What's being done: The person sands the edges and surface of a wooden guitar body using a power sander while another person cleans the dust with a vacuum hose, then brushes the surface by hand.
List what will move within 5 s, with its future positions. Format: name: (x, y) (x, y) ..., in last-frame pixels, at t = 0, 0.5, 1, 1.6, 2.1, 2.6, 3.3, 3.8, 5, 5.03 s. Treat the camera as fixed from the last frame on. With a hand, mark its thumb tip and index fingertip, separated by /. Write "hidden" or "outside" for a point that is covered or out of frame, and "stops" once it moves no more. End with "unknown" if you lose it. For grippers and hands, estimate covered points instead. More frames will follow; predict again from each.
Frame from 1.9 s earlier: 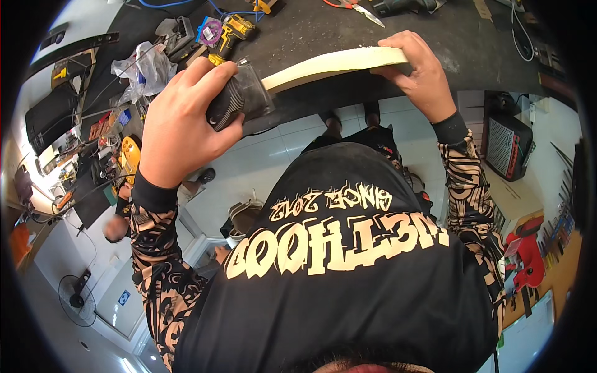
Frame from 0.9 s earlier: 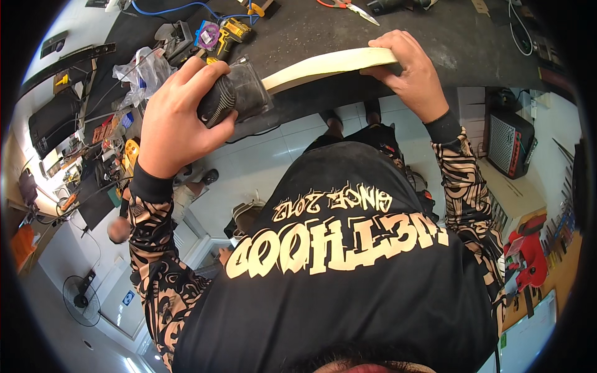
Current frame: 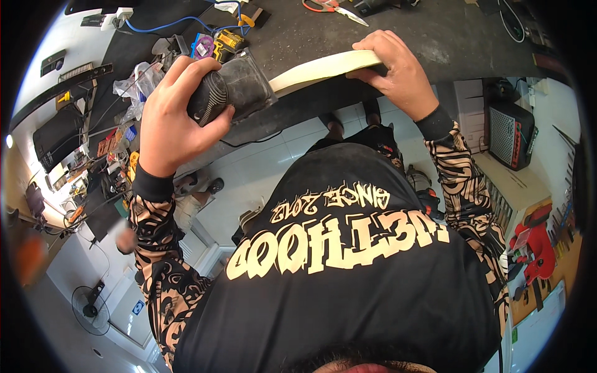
black palm sander: (233, 90) (241, 81) (269, 66) (379, 53) (409, 44) (420, 48) (362, 54) (377, 65) (290, 102) (290, 101)
wooden guitar body: (319, 70) (324, 68) (336, 60) (358, 60) (350, 59) (361, 52) (348, 54) (369, 54) (339, 81) (339, 81)
left hand: (221, 107)/(217, 66) (227, 102)/(220, 56) (245, 95)/(245, 32) (357, 75)/(388, 10) (397, 63)/outside (409, 63)/(420, 4) (343, 78)/(350, 12) (358, 87)/(364, 19) (251, 95)/(209, 78) (250, 95)/(207, 79)
right hand: (353, 69)/(358, 48) (351, 70)/(356, 51) (345, 70)/(348, 47) (350, 70)/(349, 50) (360, 65)/(361, 44) (357, 62)/(358, 41) (354, 63)/(358, 44) (371, 64)/(370, 47) (368, 80)/(337, 58) (366, 81)/(335, 59)

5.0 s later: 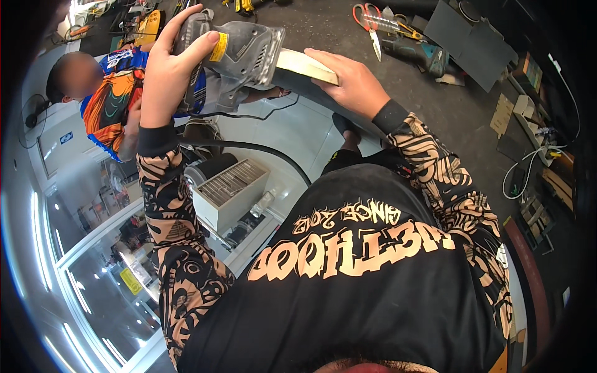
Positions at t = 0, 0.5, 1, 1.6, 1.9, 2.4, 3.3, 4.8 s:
black palm sander: (237, 52) (262, 54) (289, 59) (287, 61) (281, 63) (284, 64) (263, 54) (259, 34)
wooden guitar body: (297, 65) (309, 71) (318, 70) (315, 69) (316, 73) (319, 71) (309, 72) (317, 52)
left hand: (212, 34)/(206, 9) (243, 38)/(227, 1) (291, 47)/outside (290, 42)/outside (277, 44)/outside (278, 41)/outside (252, 36)/(223, 6) (224, 45)/(260, 2)
right hand: (318, 80)/(306, 49) (323, 85)/(315, 56) (325, 81)/(314, 52) (323, 80)/(314, 52) (320, 83)/(313, 55) (321, 82)/(314, 55) (322, 83)/(314, 55) (316, 63)/(318, 39)

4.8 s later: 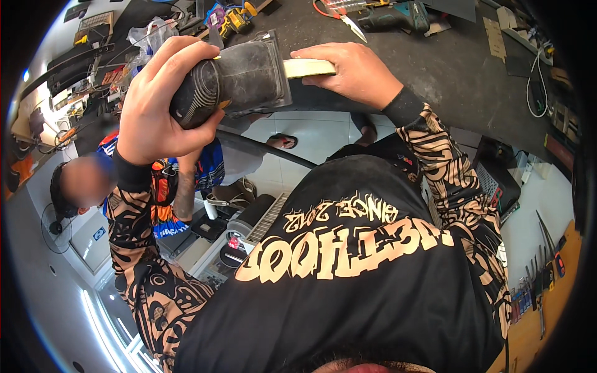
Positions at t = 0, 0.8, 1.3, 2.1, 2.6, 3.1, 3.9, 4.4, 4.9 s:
black palm sander: (235, 80) (307, 75) (316, 70) (366, 61) (320, 41) (299, 55) (302, 75) (266, 73) (308, 71)
left hand: (208, 107)/(216, 49) (265, 101)/(326, 23) (278, 96)/(340, 23) (338, 68)/(395, 21) (280, 58)/outside (254, 81)/(317, 14) (255, 100)/(322, 18) (222, 108)/(261, 28) (258, 90)/(331, 14)

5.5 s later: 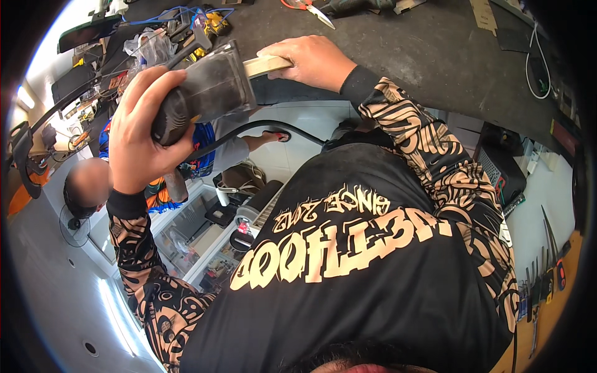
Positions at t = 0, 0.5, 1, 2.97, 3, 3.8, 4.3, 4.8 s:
black palm sander: (205, 90) (201, 95) (222, 94) (198, 105) (203, 103) (188, 114) (266, 163) (379, 116)
wooden guitar body: (263, 66) (262, 68) (272, 70) (263, 83) (264, 82) (255, 83) (228, 95) (230, 108)
left hand: (178, 122)/(177, 70) (172, 125)/(169, 77) (207, 121)/(202, 72) (180, 121)/(169, 90) (184, 120)/(173, 87) (177, 136)/(153, 110) (265, 178)/(246, 158) (392, 139)/(397, 114)
right hand: (272, 76)/(260, 54) (276, 76)/(262, 55) (274, 81)/(259, 60) (273, 91)/(260, 69) (274, 91)/(260, 68) (276, 89)/(264, 67) (282, 90)/(268, 67) (289, 96)/(270, 79)

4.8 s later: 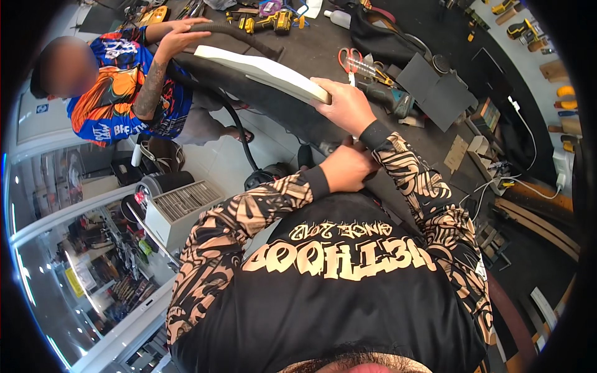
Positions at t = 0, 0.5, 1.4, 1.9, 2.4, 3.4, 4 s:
black palm sander: (362, 159) (355, 146) (346, 149) (362, 142) stops
wooden guitar body: (263, 76) (261, 73) (258, 66) (258, 67) (268, 74) (254, 64) (243, 61)
left hand: (363, 180)/(376, 163) (385, 171)/(399, 158) (381, 177)/(392, 161) (346, 180)/(359, 171) (253, 78)/(254, 45) (249, 84)/(257, 56) (268, 94)/(265, 55)
right hand: (314, 102)/(311, 81) (314, 99)/(310, 78) (307, 101)/(306, 82) (310, 98)/(308, 74) (298, 95)/(298, 68) (298, 94)/(294, 67) (295, 87)/(293, 64)

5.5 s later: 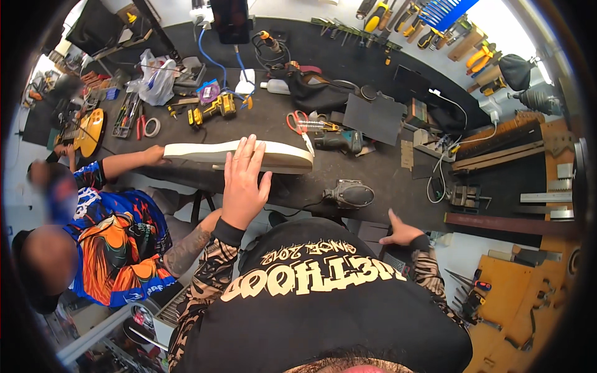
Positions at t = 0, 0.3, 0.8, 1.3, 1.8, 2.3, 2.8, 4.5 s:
black fabric bag with strap: (315, 93) (315, 93) (314, 91) (311, 51) (359, 50) (396, 107) (477, 299) (456, 325)
left hand: (265, 173)/(261, 143) (263, 169)/(258, 139) (292, 226)/(285, 206) (295, 224)/(286, 205) (299, 218)/(298, 201) (283, 224)/(280, 218) (303, 208)/(300, 205) (376, 243)/(374, 238)
right hand: (383, 221)/(387, 211) (392, 180)/(384, 163) (329, 84)/(330, 80) (342, 49)/(348, 49) (410, 46)/(411, 42) (476, 146)/(478, 146) (497, 325)/(504, 323) (462, 339)/(464, 340)

